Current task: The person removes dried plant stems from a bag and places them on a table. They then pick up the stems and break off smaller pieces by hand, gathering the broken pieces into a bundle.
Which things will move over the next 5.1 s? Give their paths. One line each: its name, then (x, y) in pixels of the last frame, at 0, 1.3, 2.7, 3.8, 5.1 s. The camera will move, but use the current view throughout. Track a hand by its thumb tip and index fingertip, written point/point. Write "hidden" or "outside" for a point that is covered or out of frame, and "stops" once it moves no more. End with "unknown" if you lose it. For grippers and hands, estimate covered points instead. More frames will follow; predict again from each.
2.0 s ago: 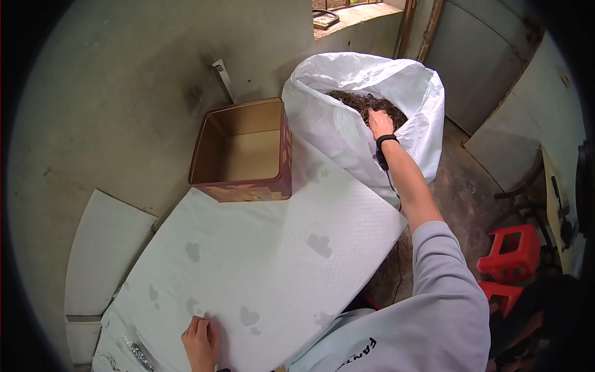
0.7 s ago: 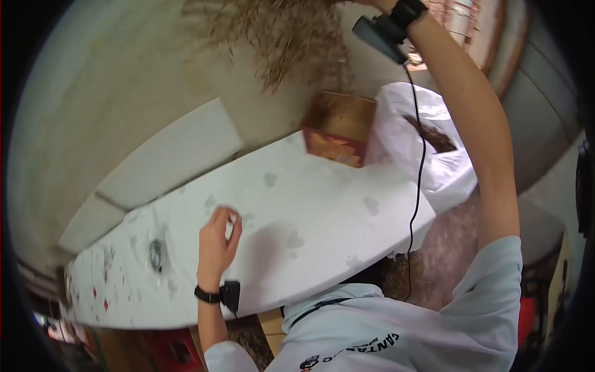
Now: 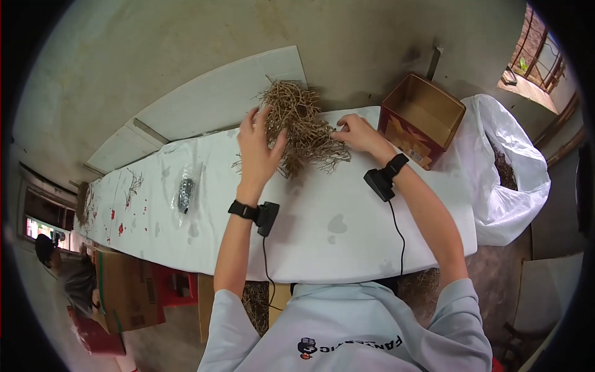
large tangled clump of dried stems: (294, 126) (270, 131) (286, 134) stops
small branching sprig of dried stems: (327, 149) (382, 58) (369, 185) (375, 235) (357, 236)
left hand: (282, 130)/(269, 109) (247, 95)/(244, 88) (355, 186)/(340, 174) (339, 253)/(336, 250) (329, 232)/(305, 230)
right hand: (332, 130)/(340, 126) (407, 53)/(405, 59) (379, 196)/(380, 187) (350, 242)/(353, 240) (346, 231)/(356, 236)

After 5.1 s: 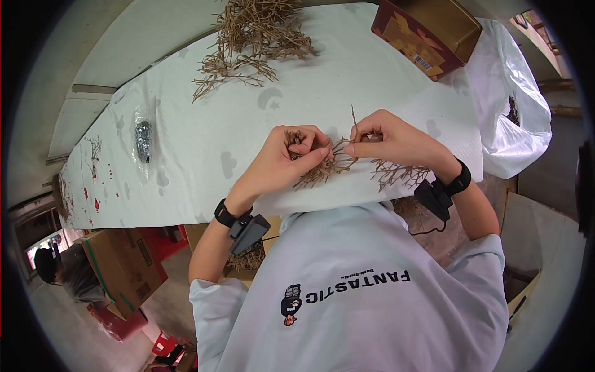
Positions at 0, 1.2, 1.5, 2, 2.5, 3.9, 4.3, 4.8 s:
small branching sprig of dried stems: (364, 160) (368, 178) (383, 178) (370, 172) (415, 151) (395, 150) (362, 148) (361, 146)
bundle of short broken stem pieces: (296, 139) (314, 169) (243, 147) (313, 158) (225, 138) (214, 130) (306, 149) (319, 158)
left hand: (327, 156)/(295, 157) (317, 178)/(306, 174) (267, 146)/(254, 152) (340, 171)/(307, 165) (248, 149)/(246, 145) (238, 133)/(239, 133) (337, 153)/(317, 153) (323, 153)/(318, 153)
right hand: (350, 153)/(362, 159) (358, 173)/(380, 168) (372, 167)/(392, 165) (359, 146)/(379, 157) (388, 123)/(410, 139) (368, 151)/(375, 153) (338, 125)/(343, 133) (344, 105)/(340, 112)

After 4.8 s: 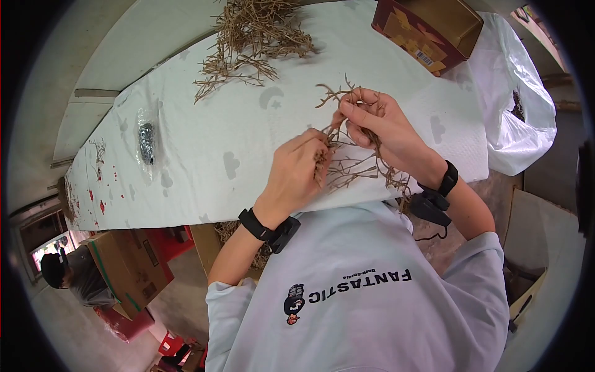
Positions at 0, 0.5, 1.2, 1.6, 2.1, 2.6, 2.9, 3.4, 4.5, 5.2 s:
small branching sprig of dried stems: (363, 144) (362, 136) (361, 147) (419, 94) (386, 133) (372, 122) (362, 118) (358, 120) (366, 143) (361, 160)
bundle of short broken stem pieces: (321, 156) (318, 170) (321, 158) (217, 144) (261, 149) (292, 144) (282, 139) (282, 140) (301, 134) (312, 146)
left hand: (324, 152)/(320, 152) (330, 161)/(314, 173) (314, 167)/(320, 152) (237, 144)/(233, 141) (287, 150)/(273, 137) (319, 156)/(307, 150) (323, 158)/(298, 151) (323, 145)/(293, 152) (333, 143)/(311, 133) (315, 152)/(320, 140)
right hand: (344, 103)/(340, 110) (335, 110)/(339, 113) (354, 105)/(350, 113) (448, 67)/(437, 73) (398, 73)/(386, 83) (388, 70)/(370, 69) (373, 103)/(373, 86) (412, 97)/(427, 86) (356, 155)/(354, 136) (352, 162)/(368, 165)

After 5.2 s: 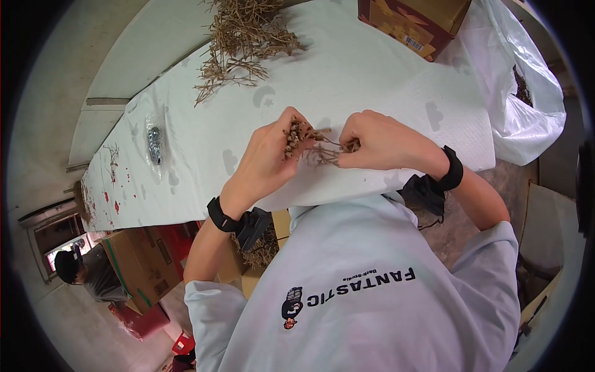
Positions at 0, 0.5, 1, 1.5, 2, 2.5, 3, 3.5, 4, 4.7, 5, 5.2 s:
small branching sprig of dried stems: (346, 149) (366, 159) (414, 192) (390, 122) (386, 116) (380, 127) (366, 126) (358, 116) (360, 130) (392, 100) (350, 118) (342, 121)
bundle of short broken stem pieces: (296, 138) (296, 155) (215, 105) (268, 107) (312, 108) (299, 137) (293, 122) (293, 120) (284, 134) (234, 138) (251, 133) (255, 133)
left hand: (300, 144)/(302, 131) (278, 150)/(293, 141) (243, 121)/(243, 112) (309, 122)/(293, 111) (343, 109)/(320, 115) (323, 145)/(304, 148) (325, 136)/(320, 123) (323, 124)/(323, 124) (314, 142)/(308, 146) (255, 137)/(256, 138) (278, 134)/(277, 131) (283, 137)/(282, 130)
right hand: (336, 151)/(356, 155) (350, 166)/(372, 168) (393, 191)/(411, 192) (365, 98)/(378, 129) (351, 84)/(366, 114) (356, 131)/(373, 138) (343, 115)/(351, 126) (341, 113)/(347, 117) (350, 134)/(360, 134) (386, 74)/(390, 91) (342, 83)/(338, 105) (338, 78)/(333, 99)

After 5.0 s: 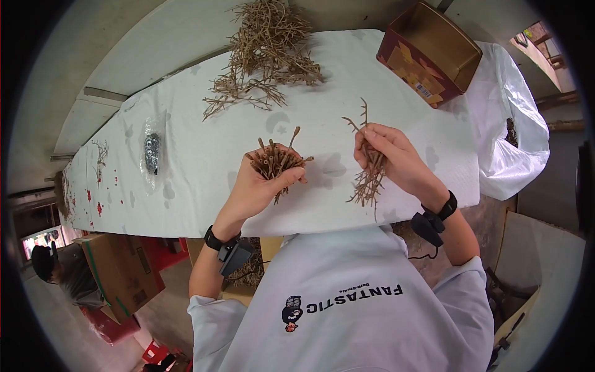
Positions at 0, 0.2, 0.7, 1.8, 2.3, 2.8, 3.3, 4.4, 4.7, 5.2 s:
small branching sprig of dried stems: (370, 163) (362, 164) (360, 167) (394, 174) (372, 166) (372, 170) (365, 171) (367, 163) (367, 163) (378, 180)
bundle of short broken stem pieces: (274, 164) (278, 165) (282, 169) (287, 165) (292, 161) (302, 158) (288, 161) (322, 171) (322, 177) (309, 185)
left hand: (302, 169)/(300, 166) (307, 173)/(305, 165) (318, 170)/(310, 163) (288, 170)/(286, 166) (328, 171)/(317, 158) (334, 162)/(330, 163) (314, 162)/(309, 166) (343, 180)/(334, 180) (337, 193)/(331, 189) (300, 184)/(312, 172)
right hand: (368, 130)/(360, 149) (364, 123)/(357, 142) (356, 125)/(355, 148) (374, 152)/(387, 172) (386, 118)/(387, 140) (369, 144)/(364, 157) (368, 150)/(369, 151) (356, 149)/(375, 162) (361, 150)/(380, 161) (370, 192)/(391, 198)

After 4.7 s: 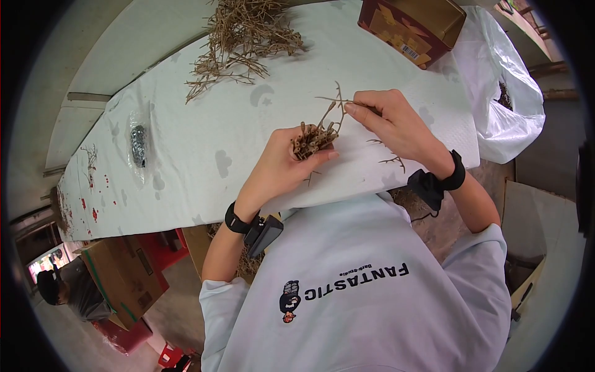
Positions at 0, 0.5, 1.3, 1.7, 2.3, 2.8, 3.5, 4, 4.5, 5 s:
small branching sprig of dried stems: (358, 121) (372, 137) (372, 135) (366, 131) (353, 126) (370, 116) (348, 115) (379, 135) hidden hidden
bundle of short broken stem pieces: (312, 140) (299, 151) (250, 131) (282, 140) (297, 152) (287, 148) (269, 135) (268, 133) (382, 102) (234, 226)
left hand: (330, 156)/(323, 153) (289, 151)/(300, 136) (280, 139)/(276, 131) (312, 153)/(307, 142) (319, 147)/(326, 155) (319, 149)/(309, 155) (304, 131)/(286, 139) (301, 128)/(283, 138) (377, 114)/(365, 109) (252, 230)/(246, 222)
right hand: (350, 107)/(372, 118) (365, 149)/(389, 155) (369, 118)/(378, 140) (351, 119)/(351, 126) (329, 116)/(326, 119) (363, 77)/(351, 100) (376, 95)/(356, 108) (397, 131)/(390, 136) (466, 205)/(468, 201) (443, 190)/(437, 176)

